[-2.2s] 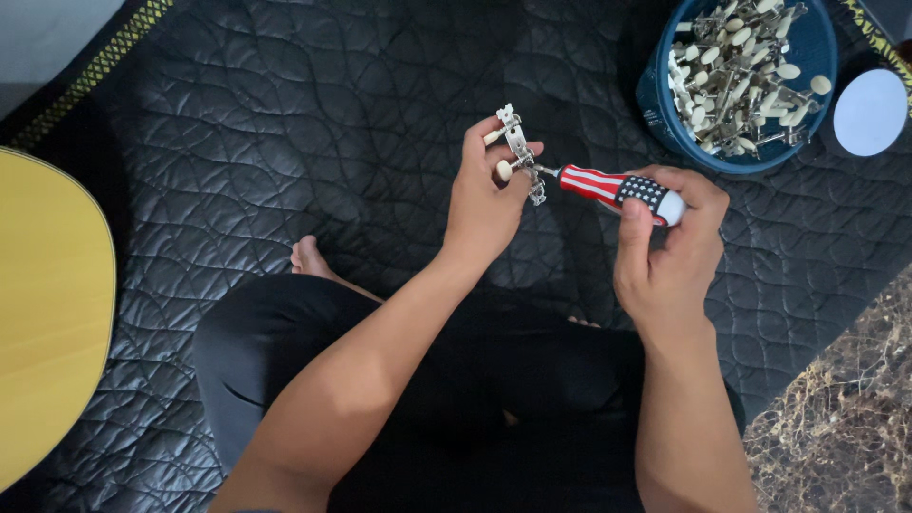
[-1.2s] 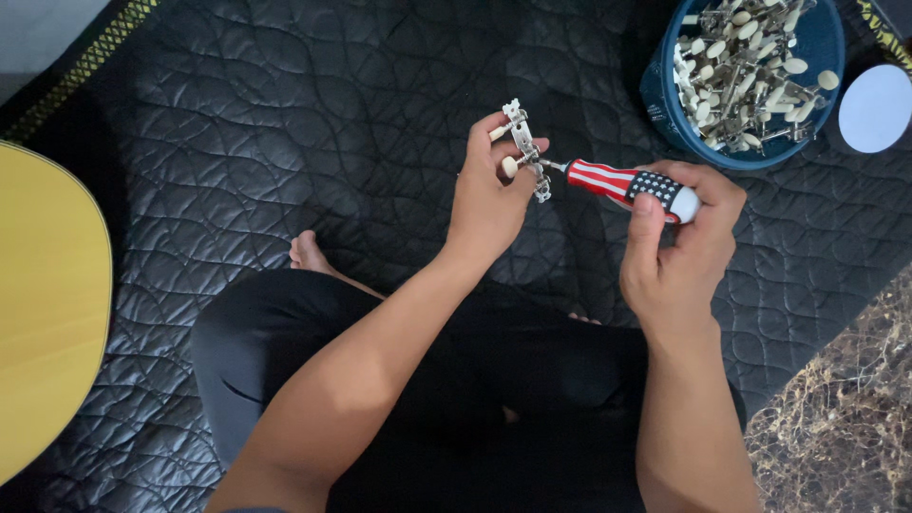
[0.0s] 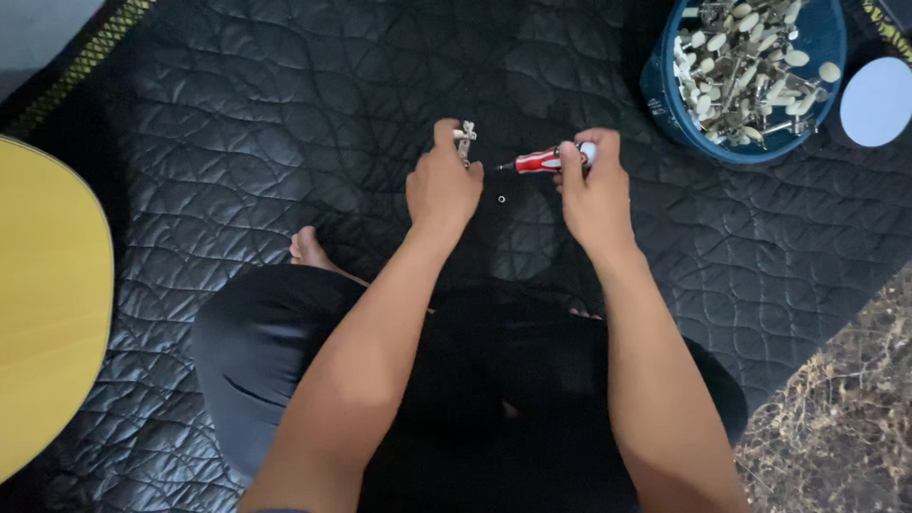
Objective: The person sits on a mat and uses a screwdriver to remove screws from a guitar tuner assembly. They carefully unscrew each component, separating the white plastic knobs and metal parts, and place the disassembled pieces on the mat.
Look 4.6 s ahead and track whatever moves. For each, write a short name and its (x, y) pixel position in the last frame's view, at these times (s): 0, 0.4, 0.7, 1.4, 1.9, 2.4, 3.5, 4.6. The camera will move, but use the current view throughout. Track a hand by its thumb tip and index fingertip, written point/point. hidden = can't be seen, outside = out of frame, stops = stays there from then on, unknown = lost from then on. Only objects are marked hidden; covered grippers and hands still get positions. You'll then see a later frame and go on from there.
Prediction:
metal guitar tuner assembly with white knobs: (466, 145) (474, 141) (499, 126) (521, 120) (524, 121) (528, 121) (519, 95) (519, 117)
screwdriver with American flag handle: (549, 160) (576, 160) (626, 136) (628, 167) (626, 167) (618, 172) (607, 166) (621, 172)
left hand: (476, 165)/(455, 130) (478, 166)/(461, 123) (502, 155)/(470, 88) (523, 141)/(525, 118) (524, 144)/(529, 117) (522, 149)/(532, 120) (501, 134)/(511, 82) (520, 155)/(526, 116)
right hand: (569, 143)/(576, 142) (594, 142)/(608, 140) (657, 135)/(675, 118) (648, 188)/(680, 159) (645, 186)/(678, 160) (636, 193)/(672, 166) (614, 183)/(631, 149) (624, 194)/(668, 138)

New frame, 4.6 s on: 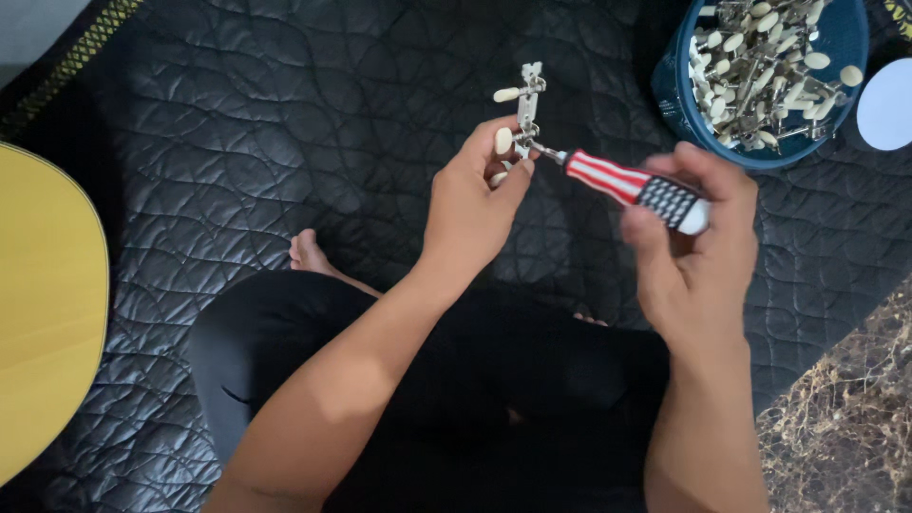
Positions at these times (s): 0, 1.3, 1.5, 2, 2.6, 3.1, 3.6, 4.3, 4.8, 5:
metal guitar tuner assembly with white knobs: (526, 124) (545, 154) (544, 156) (545, 157) (542, 158) (540, 155) (541, 156) (537, 170) (540, 162) (543, 162)
screwdriver with American flag handle: (634, 188) (644, 164) (639, 167) (639, 170) (641, 164) (645, 160) (644, 160) (583, 175) (596, 170) (583, 190)
left hand: (526, 164)/(533, 122) (549, 185)/(554, 154) (550, 186)/(552, 155) (551, 187)/(553, 156) (549, 190)/(551, 159) (548, 184)/(549, 154) (549, 188)/(550, 155) (539, 194)/(543, 172) (542, 186)/(547, 165) (545, 186)/(551, 165)
right hand: (637, 212)/(685, 153) (682, 193)/(736, 143) (690, 193)/(724, 152) (686, 192)/(721, 168) (699, 181)/(728, 159) (698, 183)/(755, 147) (680, 182)/(714, 182) (595, 165)/(592, 143) (579, 180)/(624, 135) (575, 186)/(599, 159)

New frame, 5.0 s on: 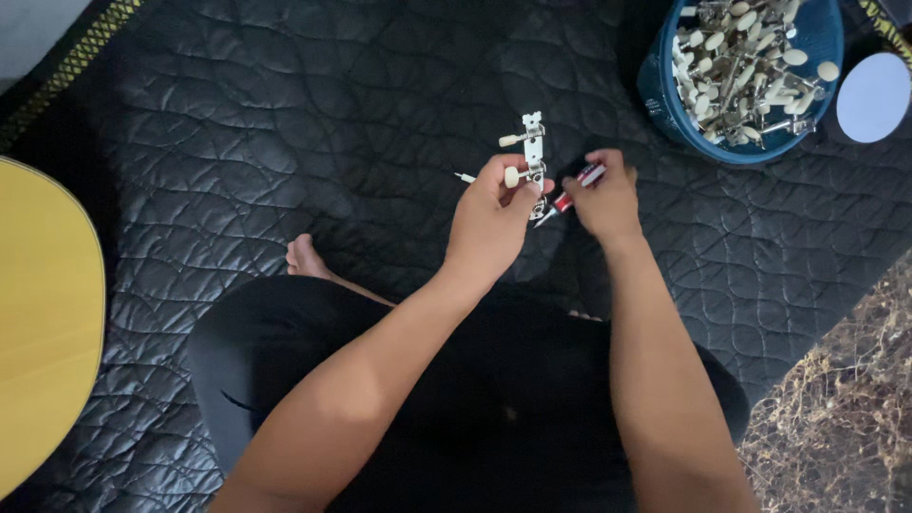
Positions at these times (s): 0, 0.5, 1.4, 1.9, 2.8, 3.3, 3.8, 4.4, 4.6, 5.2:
metal guitar tuner assembly with white knobs: (534, 164) (526, 153) (531, 151) (531, 152) (520, 155) stops
screwdriver with American flag handle: (574, 191) (670, 155) (634, 165) (637, 165) (601, 161) (593, 159) (604, 157) (607, 156) (600, 151) (603, 147)
left hand: (537, 187)/(542, 167) (520, 173)/(532, 155) (526, 170)/(540, 152) (526, 171)/(539, 155) (516, 172)/(529, 158) stops
right hand: (567, 187)/(589, 160) (674, 161)/(752, 125) (632, 178)/(710, 133) (635, 178)/(713, 134) (636, 182)/(656, 132) (620, 176)/(654, 135) (637, 174)/(672, 133) (638, 165)/(681, 134) (647, 159)/(665, 127) (639, 157)/(673, 121)

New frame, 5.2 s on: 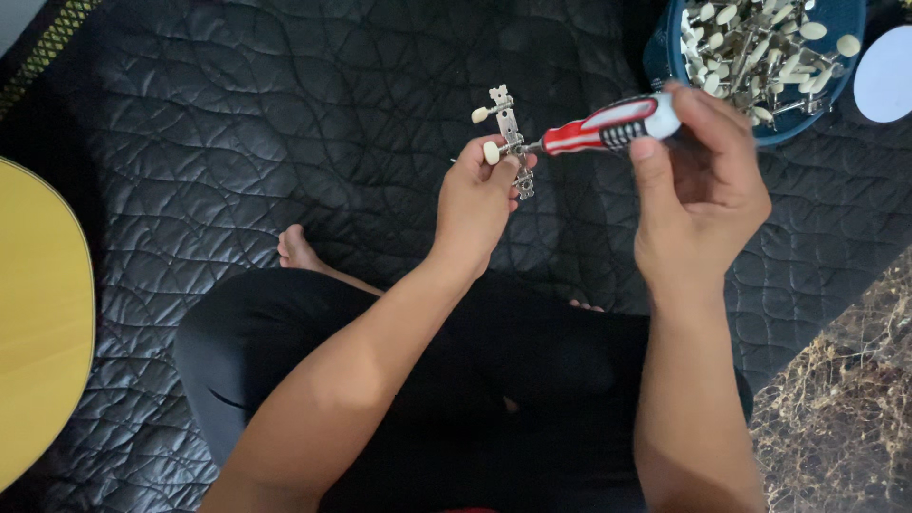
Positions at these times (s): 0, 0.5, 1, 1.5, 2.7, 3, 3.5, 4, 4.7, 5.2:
metal guitar tuner assembly with white knobs: (512, 141) (511, 141) (512, 140) (509, 141) (509, 140) (508, 140) (510, 140) (509, 140) (493, 157) (486, 160)
screwdriver with American flag handle: (603, 128) (603, 133) (611, 130) (607, 136) (600, 145) (598, 146) (604, 148) (600, 150) (575, 175) (568, 176)
left hand: (513, 158)/(520, 141) (512, 160)/(520, 142) (513, 158)/(521, 140) (512, 159)/(517, 140) (509, 157)/(515, 141) (509, 157)/(515, 141) (511, 157)/(516, 144) (510, 158)/(515, 142) (482, 179)/(494, 168) (499, 175)/(487, 174)
right hand: (642, 140)/(680, 99) (642, 148)/(683, 114) (652, 139)/(699, 101) (632, 134)/(684, 120) (610, 140)/(636, 97) (590, 153)/(633, 101) (605, 153)/(646, 113) (594, 158)/(629, 114) (576, 190)/(571, 168) (571, 189)/(568, 166)

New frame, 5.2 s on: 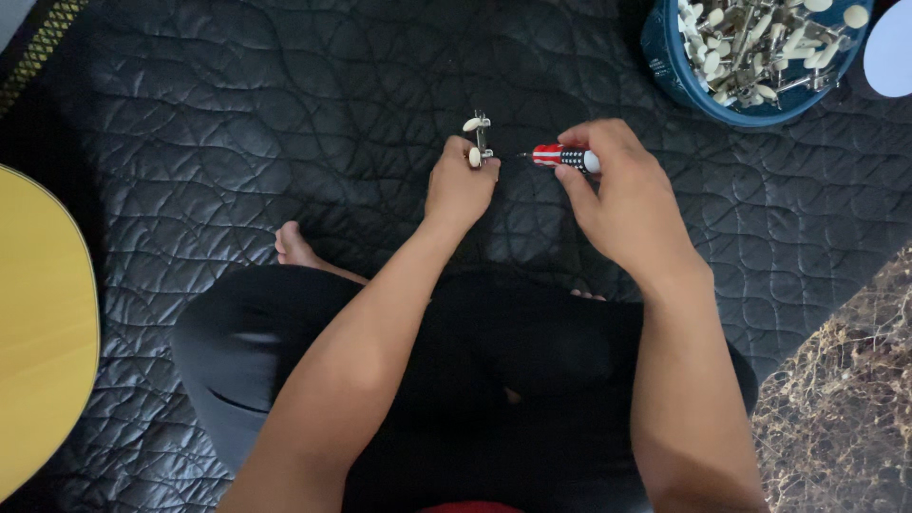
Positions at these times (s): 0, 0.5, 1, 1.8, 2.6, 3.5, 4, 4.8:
metal guitar tuner assembly with white knobs: (480, 145) (496, 140) (477, 138) (495, 118) (479, 101) (478, 101) (478, 98) (450, 100)
screwdriver with American flag handle: (560, 157) (556, 156) (563, 151) (576, 142) (583, 145) (583, 146) (564, 140) (532, 157)
left hand: (493, 161)/(481, 160) (509, 157)/(498, 148) (479, 154)/(478, 151) (496, 132)/(506, 125) (483, 114)/(488, 106) (481, 114)/(487, 105) (485, 117)/(489, 107) (462, 111)/(461, 106)
right hand: (563, 171)/(559, 147) (559, 166)/(557, 142) (564, 165)/(563, 138) (575, 150)/(582, 122) (590, 146)/(595, 124) (589, 147)/(596, 126) (565, 149)/(585, 110) (539, 188)/(522, 175)

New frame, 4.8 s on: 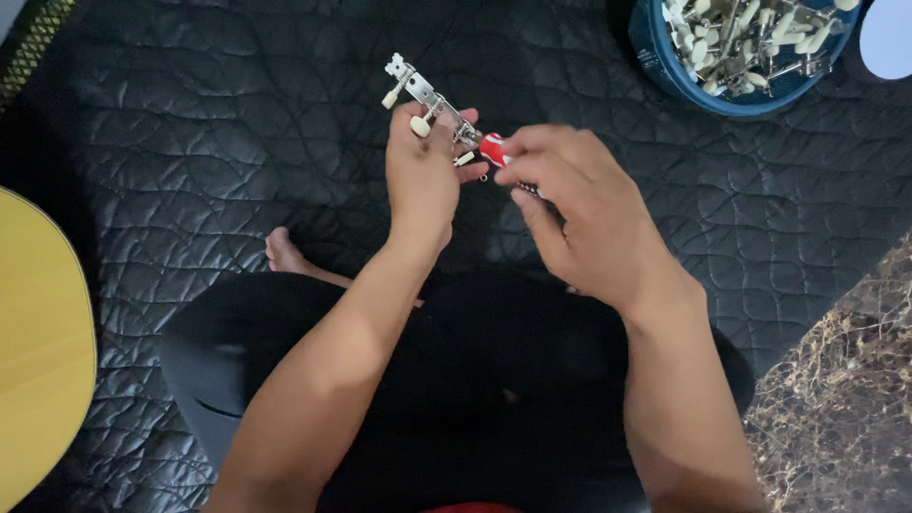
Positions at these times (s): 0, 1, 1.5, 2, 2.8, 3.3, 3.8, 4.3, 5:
metal guitar tuner assembly with white knobs: (433, 104) (455, 113) (448, 117) (433, 108) (450, 114) (452, 116) stops
screwdriver with American flag handle: (510, 161) (547, 159) (543, 162) (515, 165) (536, 135) (540, 131) (535, 131) (532, 123) (530, 118)
left hand: (445, 115)/(444, 109) (463, 132)/(467, 123) (457, 135)/(458, 118) (445, 123)/(447, 114) (459, 124)/(463, 117) (463, 125)/(469, 119) stops
right hand: (520, 192)/(501, 179) (545, 162)/(570, 141) (537, 165)/(556, 149) (513, 195)/(508, 151) (539, 151)/(567, 77) (548, 139)/(584, 87) (557, 131)/(570, 120) (584, 131)/(576, 94) (552, 130)/(567, 92)

